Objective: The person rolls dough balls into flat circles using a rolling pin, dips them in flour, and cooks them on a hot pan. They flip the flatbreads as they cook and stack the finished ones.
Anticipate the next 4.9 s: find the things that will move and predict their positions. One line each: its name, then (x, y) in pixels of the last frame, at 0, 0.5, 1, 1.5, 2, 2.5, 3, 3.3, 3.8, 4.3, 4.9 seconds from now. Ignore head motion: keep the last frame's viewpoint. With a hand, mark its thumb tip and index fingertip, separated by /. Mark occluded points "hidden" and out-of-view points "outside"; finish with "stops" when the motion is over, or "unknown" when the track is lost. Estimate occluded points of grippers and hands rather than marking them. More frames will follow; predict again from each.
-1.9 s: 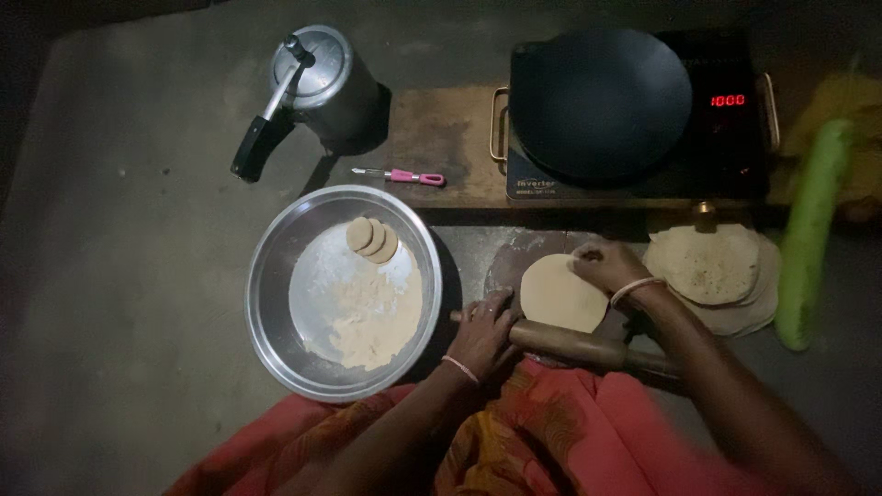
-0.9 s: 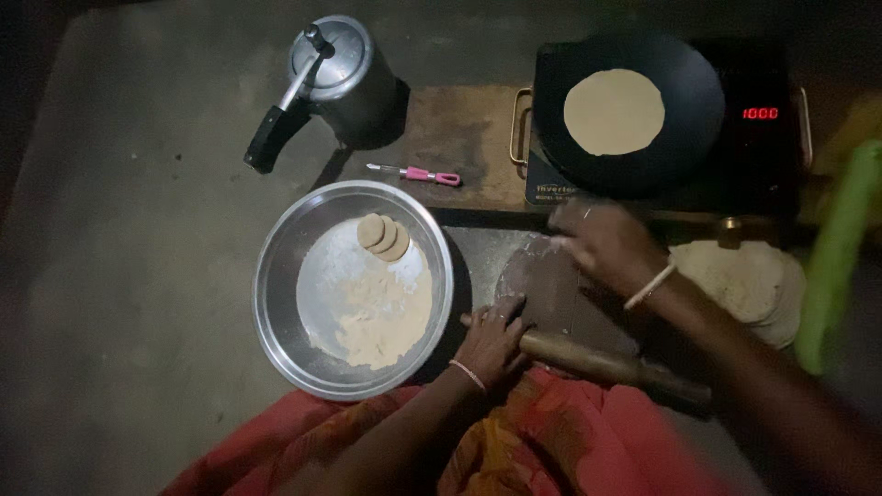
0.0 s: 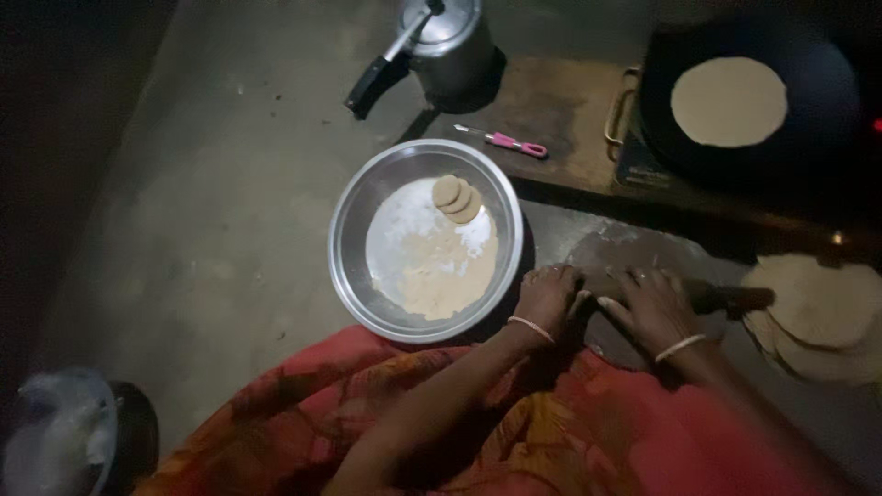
wooden rolling pin: (650, 291) (649, 298) (644, 295) (649, 295) (649, 295) (645, 295) (658, 294) (645, 296) (631, 304) (630, 297) (625, 308)
large round flatbread: (729, 102) (729, 102) (729, 102) (729, 102) (729, 102) (729, 102) (729, 102) (729, 102) (729, 102) (729, 102) (706, 100)
small dough disc: (445, 190) (439, 190) (431, 192) (451, 242) (448, 257) (451, 263) (469, 239) (623, 246) (621, 270) stops
left hand: (587, 291)/(578, 277) (471, 203)/(448, 188) (443, 192)/(438, 188) (451, 250)/(449, 237) (458, 256)/(452, 247) (455, 261)/(448, 243) (486, 243)/(481, 239) (598, 256)/(608, 225) (589, 331)/(598, 286) (565, 326)/(593, 271) (567, 300)/(583, 277)
right hand: (603, 302)/(616, 267) (601, 302)/(620, 271) (605, 315)/(614, 274) (608, 308)/(618, 269) (610, 309)/(623, 270) (605, 309)/(616, 270) (622, 304)/(635, 265) (630, 314)/(648, 274) (636, 323)/(661, 289) (640, 321)/(655, 286) (697, 148)/(714, 121)

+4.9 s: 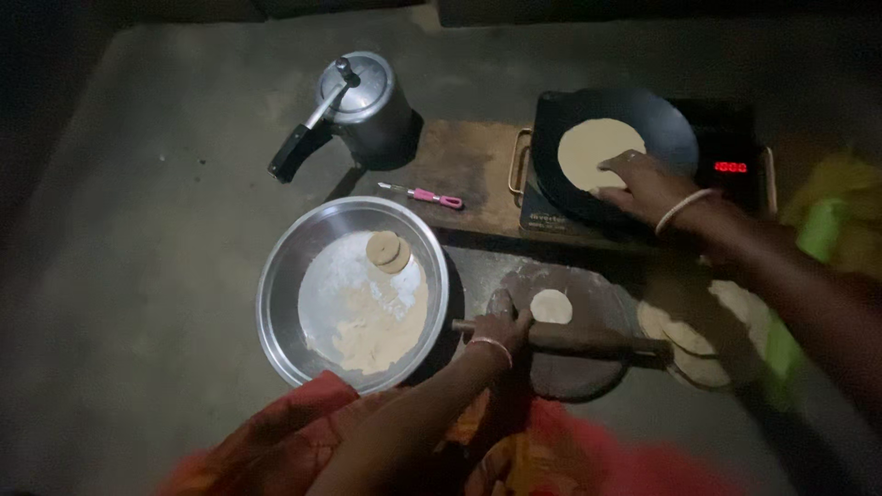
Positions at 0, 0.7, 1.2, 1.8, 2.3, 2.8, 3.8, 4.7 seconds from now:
left hand: (512, 336)/(524, 313) (515, 337)/(527, 308) (517, 339)/(526, 308) (510, 343)/(521, 308) (513, 344)/(529, 303) (513, 348)/(530, 303) (511, 348)/(534, 307) (534, 348)/(534, 309)
right hand: (598, 194)/(608, 171) (611, 191)/(632, 178) (592, 180)/(605, 181) (607, 172)/(618, 163) (592, 182)/(600, 173) (593, 183)/(599, 177) (665, 158)/(667, 155) (593, 360)/(610, 323)

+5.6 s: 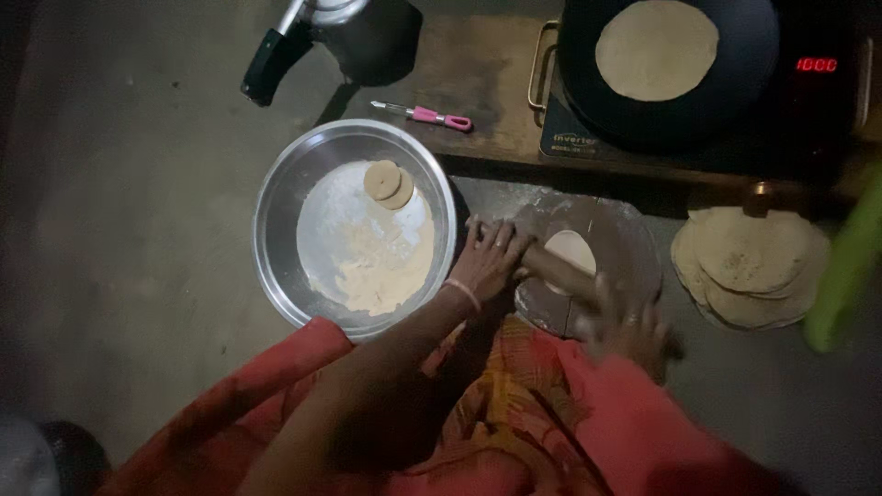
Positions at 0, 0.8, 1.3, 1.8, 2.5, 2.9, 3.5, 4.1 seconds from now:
wooden rolling pin: (565, 277) (586, 242) (585, 235) (584, 232) (575, 306) stops
small dough disc: (568, 260) (568, 260) (568, 260) (568, 260) (568, 260) (565, 264) (472, 192) (400, 233)
left hand: (525, 267)/(531, 229) (549, 244)/(553, 202) (547, 244)/(552, 201) (546, 244)/(547, 202) (544, 301)/(529, 262) (552, 258)/(544, 241) (476, 200)/(472, 188) (388, 239)/(380, 247)
right hand: (577, 320)/(604, 278) (615, 259)/(637, 228) (616, 254)/(640, 220) (612, 248)/(639, 217) (600, 325)/(619, 285) (605, 325)/(609, 288) stops

